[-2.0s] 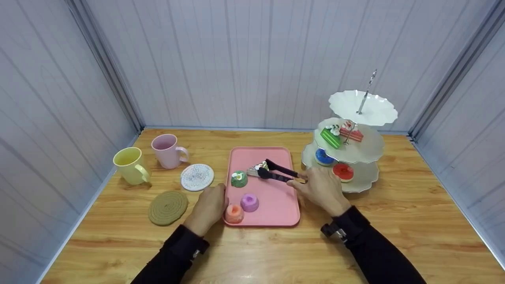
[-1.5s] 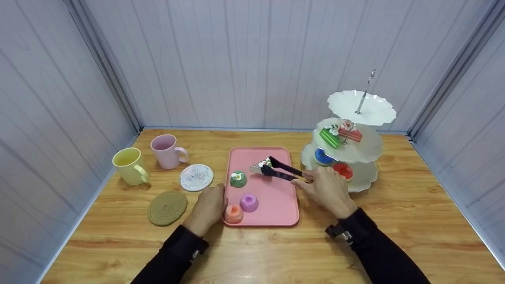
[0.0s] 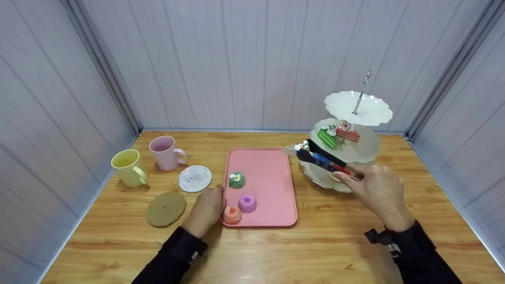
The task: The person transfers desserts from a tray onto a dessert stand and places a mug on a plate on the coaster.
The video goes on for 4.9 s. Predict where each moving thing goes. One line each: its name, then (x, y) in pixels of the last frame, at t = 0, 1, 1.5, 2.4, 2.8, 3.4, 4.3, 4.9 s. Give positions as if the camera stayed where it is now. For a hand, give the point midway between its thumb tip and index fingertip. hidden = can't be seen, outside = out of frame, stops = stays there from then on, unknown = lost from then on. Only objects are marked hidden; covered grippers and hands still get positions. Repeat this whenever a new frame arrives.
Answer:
black tongs: (329, 162) (364, 155) (383, 155) (388, 154) (389, 151) (379, 149) (355, 153) (336, 160)
white layered cake slice: (298, 148) (331, 143) (350, 143) stops
right hand: (337, 170) (373, 164) (394, 165) (399, 165) (399, 160) (389, 159) (365, 163) (343, 170)

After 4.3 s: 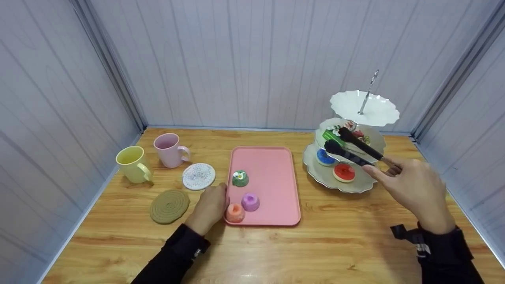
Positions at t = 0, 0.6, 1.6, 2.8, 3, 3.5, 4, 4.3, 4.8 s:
black tongs: (361, 153) (341, 160) (309, 181) (284, 198) (282, 200) (278, 200) (281, 199) (282, 195) (292, 185)
purple round cake: (250, 202) (250, 202) (250, 202) (250, 202) (250, 202) (250, 202) (251, 198) (253, 195) (262, 180)
right hand: (370, 164) (348, 171) (319, 189) (295, 201) (294, 203) (288, 202) (290, 202) (291, 198) (302, 190)

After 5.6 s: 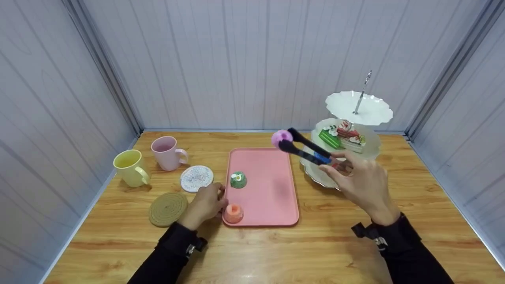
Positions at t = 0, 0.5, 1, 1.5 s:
black tongs: (312, 152) (333, 127) (355, 114) (361, 115)
purple round cake: (282, 139) (307, 109) (332, 94) (340, 98)
right hand: (325, 163) (345, 141) (364, 126) (366, 123)

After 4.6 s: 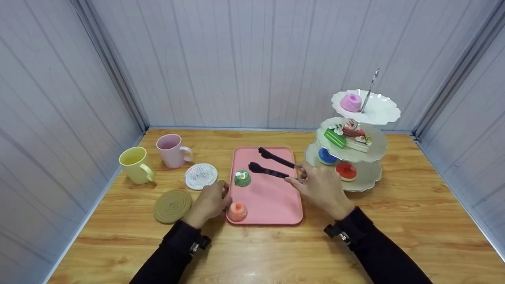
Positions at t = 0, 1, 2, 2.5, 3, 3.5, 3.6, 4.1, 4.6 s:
black tongs: (280, 168) (266, 179) (265, 181) (268, 182) (276, 178) (291, 167) (295, 165) (311, 153) (327, 142)
green round cake with flower: (242, 178) (242, 178) (242, 178) (244, 179) (253, 174) (267, 160) (270, 156) (284, 140) (300, 126)
right hand: (289, 172) (274, 182) (272, 186) (276, 186) (285, 184) (302, 175) (306, 172) (323, 163) (339, 155)

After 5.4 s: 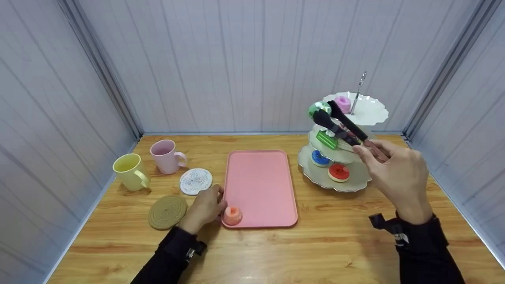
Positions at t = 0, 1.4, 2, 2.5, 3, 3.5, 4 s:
black tongs: (347, 132) (397, 118) (389, 111) (387, 112) (390, 112) (393, 115) (385, 120)
green round cake with flower: (319, 110) (373, 97) (367, 96) (364, 102) stops
right hand: (358, 146) (409, 132) (395, 123) (391, 122) (395, 122) (400, 128) (396, 133)

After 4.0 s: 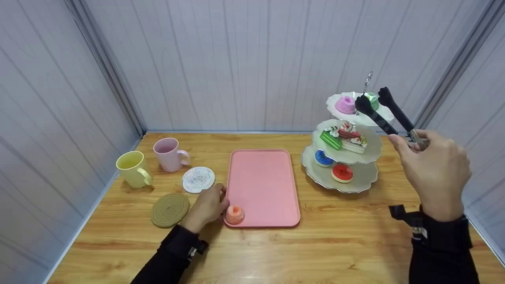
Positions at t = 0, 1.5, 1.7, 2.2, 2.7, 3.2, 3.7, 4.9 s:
black tongs: (391, 121) (343, 135) (335, 138) (308, 153) (289, 175) (276, 195) (267, 208) (264, 209)
right hand: (402, 134) (352, 146) (345, 149) (322, 163) (300, 180) (285, 195) (275, 208) (272, 210)

